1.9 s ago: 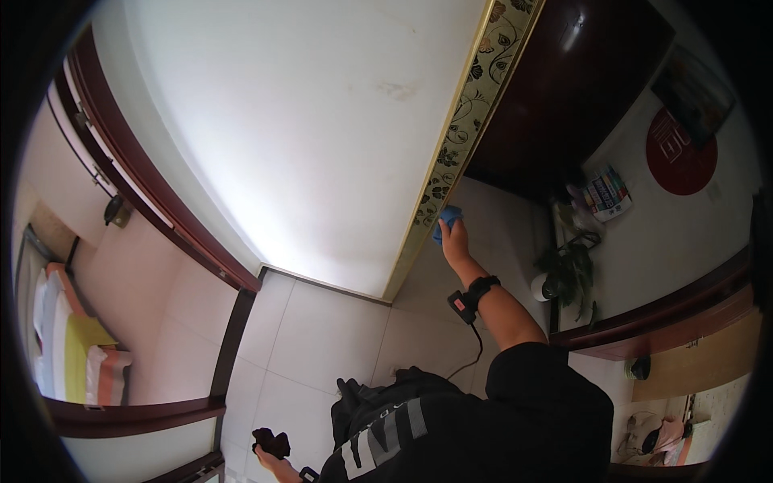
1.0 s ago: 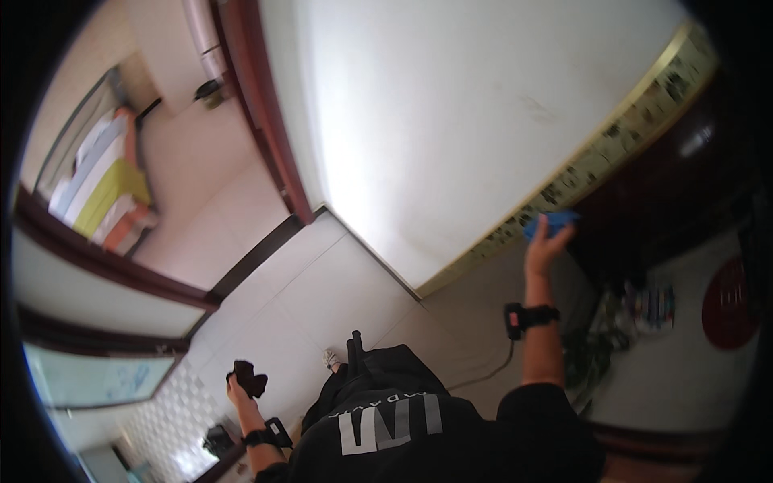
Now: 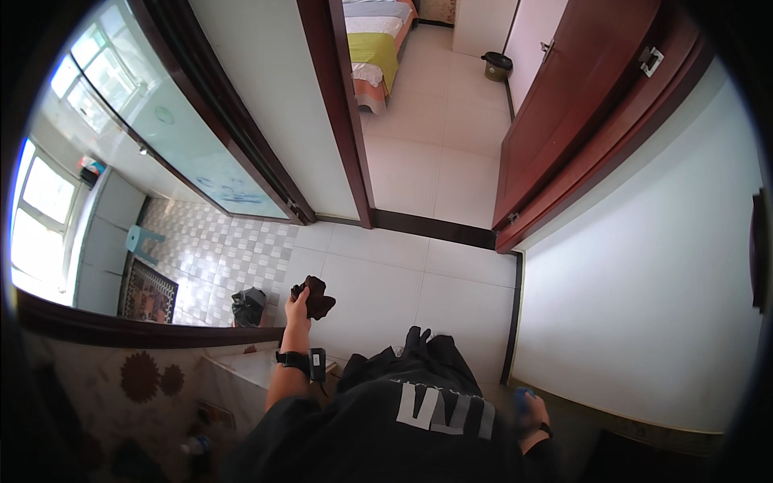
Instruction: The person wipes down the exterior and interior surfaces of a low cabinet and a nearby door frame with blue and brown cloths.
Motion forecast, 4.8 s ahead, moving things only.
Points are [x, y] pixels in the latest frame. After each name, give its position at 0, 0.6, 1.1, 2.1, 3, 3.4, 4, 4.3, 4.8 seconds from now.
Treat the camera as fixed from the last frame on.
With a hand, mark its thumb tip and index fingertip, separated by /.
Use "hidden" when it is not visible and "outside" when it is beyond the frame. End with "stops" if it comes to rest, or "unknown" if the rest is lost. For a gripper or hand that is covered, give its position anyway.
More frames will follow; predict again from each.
blue cloth: [522, 403] [444, 146] outside [351, 205] [286, 215] [298, 219] [284, 297] [295, 284] [306, 248]
dark brown cloth: [315, 297] [264, 307] [249, 332] [285, 409] [312, 415] [423, 408] [471, 385] [473, 385] [457, 389]
left hand: [310, 287]/[309, 285] [257, 303]/[256, 300] [249, 340]/[242, 332] [280, 406]/[281, 415] [321, 419]/[314, 419] [431, 412]/[437, 410] [481, 388]/[473, 385] [471, 388]/[465, 384] [463, 397]/[457, 394]
right hand: [527, 393]/[525, 397] [458, 144]/[449, 135] outside [346, 206]/[349, 207] [273, 204]/[280, 216] [291, 232]/[301, 233] [291, 304]/[288, 302] [296, 284]/[295, 282] [307, 250]/[307, 248]

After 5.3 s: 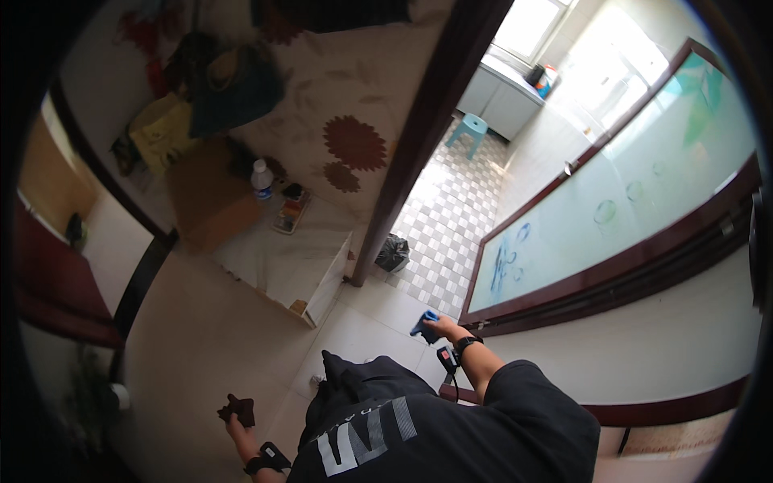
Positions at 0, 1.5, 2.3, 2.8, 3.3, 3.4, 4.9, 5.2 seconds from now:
blue cloth: [426, 325] [495, 386] [410, 290] [416, 277] [475, 164] [480, 153] [624, 216] [524, 130]
dark brown cloth: [238, 411] [307, 261] [297, 260] stops
left hand: [238, 409]/[238, 403] [321, 288]/[307, 262] [314, 288]/[299, 263] stops
right hand: [430, 320]/[430, 320] [503, 382]/[507, 378] [419, 287]/[413, 284] [427, 272]/[420, 269] [486, 171]/[496, 156] [486, 163]/[498, 147] [630, 233]/[644, 207] [514, 152]/[539, 121]

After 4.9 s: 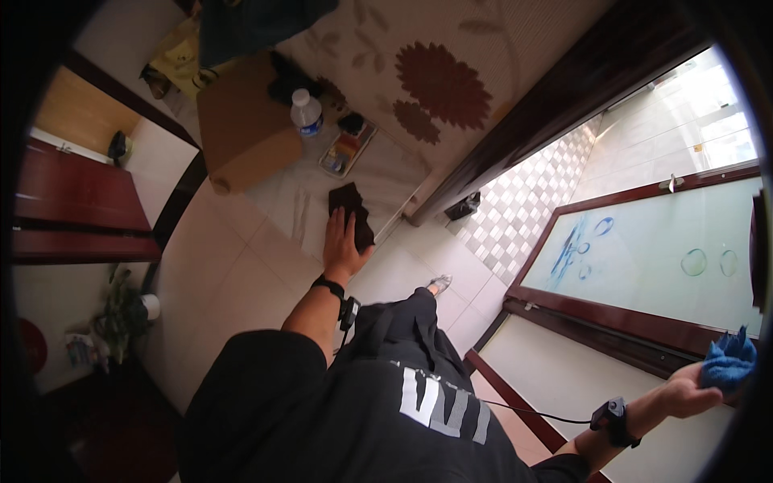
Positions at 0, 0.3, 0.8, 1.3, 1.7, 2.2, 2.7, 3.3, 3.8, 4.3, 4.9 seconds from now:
blue cloth: [728, 361] [719, 206] [642, 116] [454, 209] [367, 209] [356, 228] [432, 290] [550, 163] [477, 183] [478, 178] [470, 188]
dark brown cloth: [350, 211] [349, 214] [347, 214] [345, 214] [334, 211] [334, 206] [335, 206] [365, 203] [362, 204] stops

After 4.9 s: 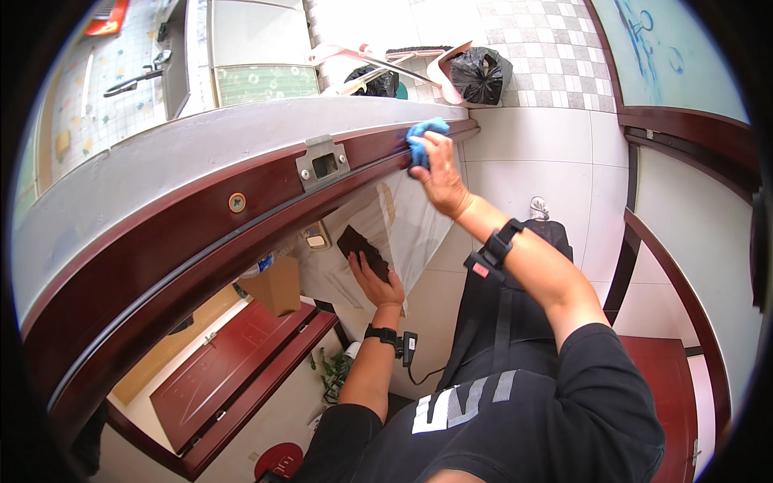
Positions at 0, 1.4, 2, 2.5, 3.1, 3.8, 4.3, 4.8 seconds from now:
blue cloth: [424, 139] [349, 152] [344, 142] [360, 141] [135, 237] hidden [84, 279] [382, 275]
dark brown cloth: [362, 251] hidden [363, 248] [364, 246] [362, 247] [368, 241] [370, 238] [345, 262]
right hand: [412, 170]/[417, 138] [351, 186]/[336, 157] [350, 170]/[336, 145] [364, 178]/[349, 149] [217, 308]/[125, 249] unknown

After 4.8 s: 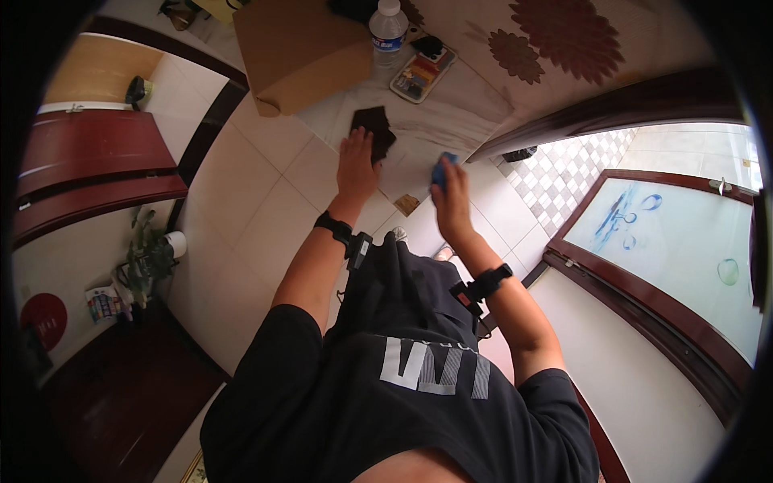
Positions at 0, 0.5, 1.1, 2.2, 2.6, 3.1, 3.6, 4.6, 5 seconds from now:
blue cloth: [443, 170] [474, 101] [456, 118] [439, 168] [436, 170] [436, 172] [456, 165] [469, 144] [467, 147]
dark brown cloth: [373, 130] [375, 108] [379, 102] [375, 104] [372, 103] [371, 108] [446, 139] hidden hidden
left hand: [379, 162]/[374, 133] [393, 131]/[378, 104] [387, 125]/[383, 104] [378, 123]/[372, 101] [374, 120]/[368, 96] [375, 125]/[366, 102] [440, 170]/[443, 133] [380, 160]/[358, 137] [383, 163]/[355, 128]
right hand: [437, 187]/[446, 160] [447, 114]/[456, 93] [432, 140]/[435, 120] [437, 178]/[438, 165] [430, 175]/[436, 165] [429, 173]/[436, 165] [452, 160]/[457, 154] [456, 147]/[464, 137] [459, 146]/[464, 140]

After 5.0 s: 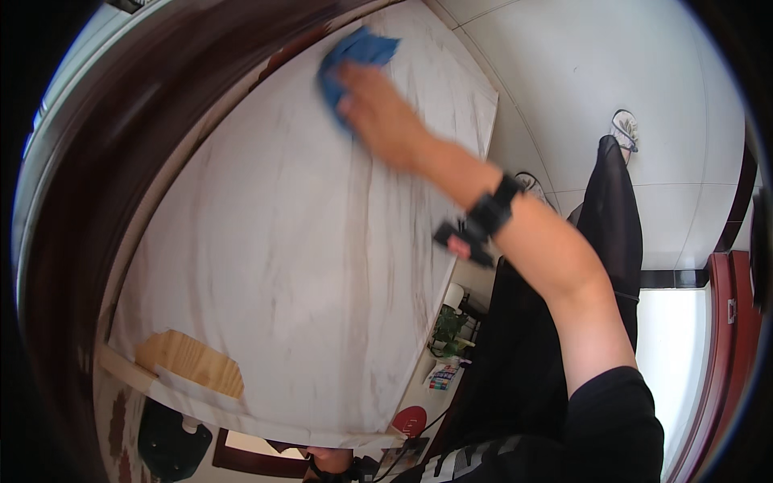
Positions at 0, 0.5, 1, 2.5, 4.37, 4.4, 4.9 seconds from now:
blue cloth: [353, 68] [475, 115] [413, 222] [586, 472] [475, 416] [473, 405] [405, 146]
dark brown cloth: hidden hidden hidden [316, 380] [194, 345] [188, 338] [191, 346]
left hand: [318, 452]/[296, 406] [312, 443]/[289, 403] [303, 435]/[277, 398] [334, 392]/[313, 370] [217, 359]/[183, 329] [210, 351]/[177, 326] [198, 355]/[167, 327]
right hand: [343, 109]/[333, 76] [456, 118]/[460, 100] [422, 283]/[403, 243] [622, 481]/outside [485, 426]/[479, 410] [480, 416]/[477, 392] [412, 161]/[406, 135]

